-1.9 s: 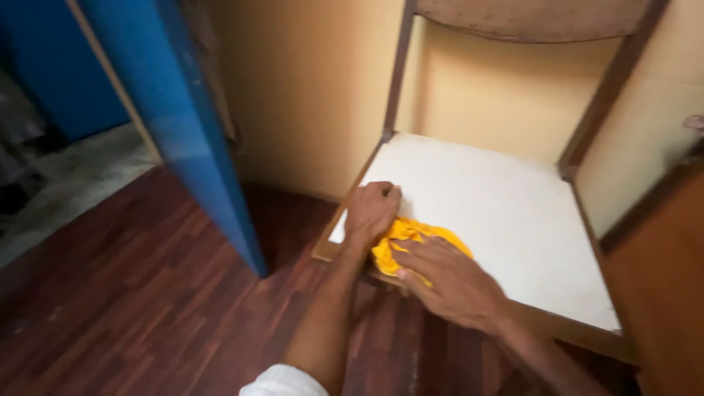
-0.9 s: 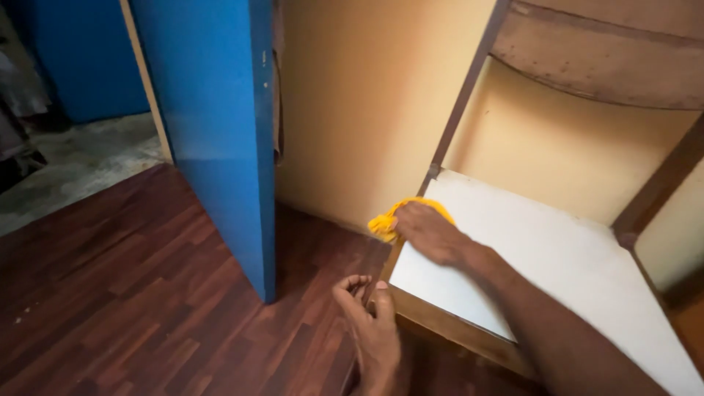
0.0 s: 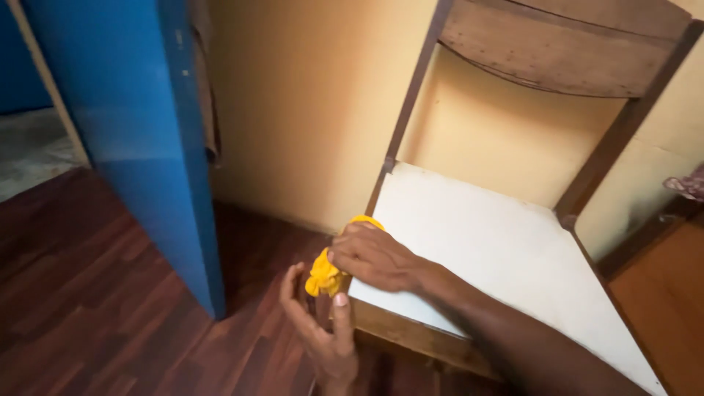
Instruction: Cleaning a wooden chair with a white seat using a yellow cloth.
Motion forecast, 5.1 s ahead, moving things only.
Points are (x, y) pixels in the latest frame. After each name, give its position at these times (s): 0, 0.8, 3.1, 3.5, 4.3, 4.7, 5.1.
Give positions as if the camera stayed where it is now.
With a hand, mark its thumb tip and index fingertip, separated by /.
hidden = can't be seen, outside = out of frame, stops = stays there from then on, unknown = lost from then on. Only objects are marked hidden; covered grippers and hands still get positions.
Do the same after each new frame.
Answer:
yellow cloth: (333, 262) (377, 181) (625, 356) (590, 302) (578, 248) (586, 295) (645, 388)
left hand: (341, 295)/(296, 268) (337, 304)/(316, 267) unknown
right hand: (332, 257)/(345, 268) (370, 187)/(370, 183) (590, 371)/(630, 354) (554, 316)/(589, 301) (562, 261)/(578, 250) (580, 318)/(581, 297) outside/(627, 387)

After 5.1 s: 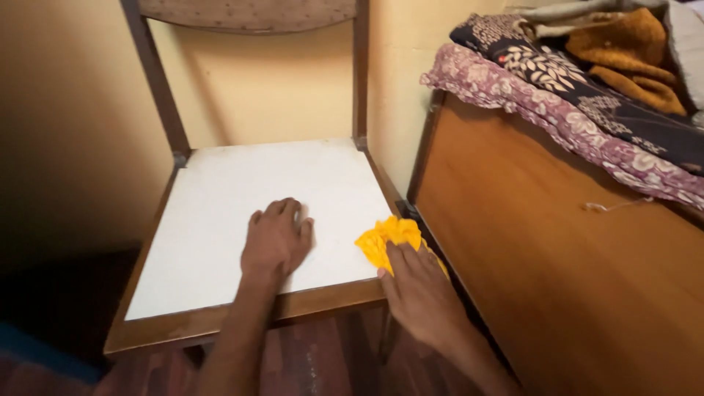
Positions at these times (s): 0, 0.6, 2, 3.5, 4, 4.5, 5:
yellow cloth: (393, 240) (311, 208) (334, 256) (270, 295) (291, 280) (303, 291) (179, 308)
left hand: (307, 220)/(296, 205) (271, 200)/(273, 199) (275, 215)/(275, 213) (237, 276)/(232, 277) stops
right hand: (379, 272)/(388, 244) (288, 234)/(295, 212) (317, 282)/(321, 258) (284, 305)/(274, 286) (253, 309)/(242, 293) (314, 299)/(295, 275) (272, 298)/(266, 286)

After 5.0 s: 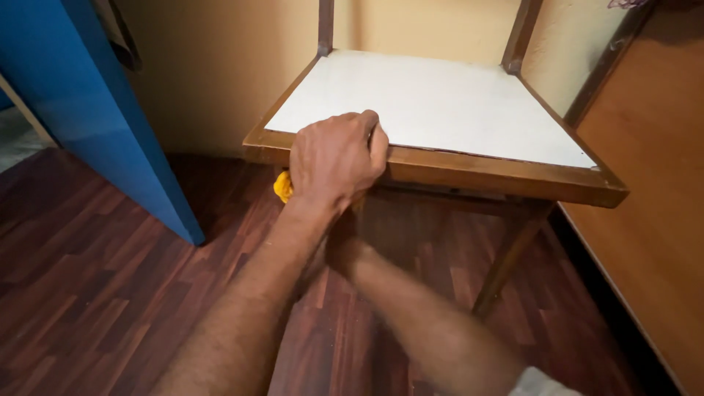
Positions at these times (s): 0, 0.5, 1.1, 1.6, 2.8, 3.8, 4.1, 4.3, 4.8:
yellow cloth: (286, 187) (374, 199) (441, 207) (326, 197) (292, 227) (323, 212) (379, 206) (455, 214) (511, 224)
left hand: (378, 128)/(367, 135) (381, 129)/(369, 137) (381, 133)/(372, 134) (373, 139)/(373, 132) (347, 138)/(338, 140) (338, 134)/(335, 139) (328, 131)/(330, 133) (328, 127)/(324, 133) (483, 161)/(469, 156)
right hand: (374, 207)/(370, 196) (388, 209)/(378, 191) (436, 221)/(429, 187) (291, 237)/(279, 218) (295, 248)/(288, 231) (329, 241)/(317, 221) (397, 226)/(380, 198) (473, 235)/(455, 202) (521, 258)/(513, 227)

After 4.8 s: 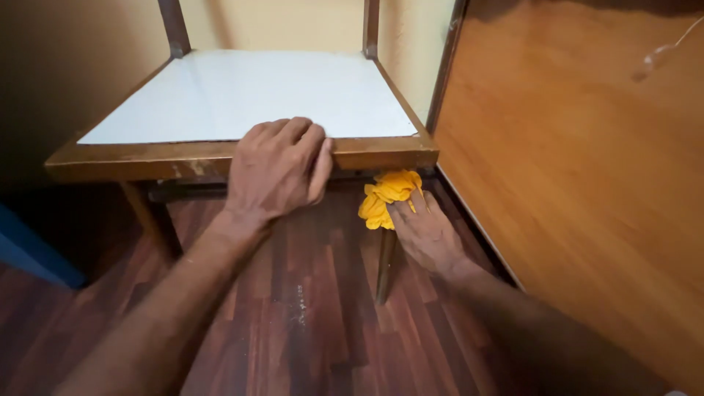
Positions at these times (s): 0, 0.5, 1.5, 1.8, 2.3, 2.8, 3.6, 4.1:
yellow cloth: (389, 198) (388, 257) (378, 301) (378, 312) (390, 196) (434, 172) (429, 135) (435, 130)
left hand: (323, 143)/(312, 141) (329, 145)/(316, 142) (332, 146)/(318, 145) (335, 146)/(321, 145) (337, 145)/(324, 144) (347, 169)/(323, 139) (318, 159)/(334, 124) (295, 198)/(319, 137)
right hand: (404, 228)/(391, 201) (398, 276)/(385, 254) (393, 317)/(376, 297) (393, 323)/(376, 303) (407, 205)/(395, 193) (442, 150)/(424, 138) (428, 129)/(415, 130) (430, 127)/(414, 120)

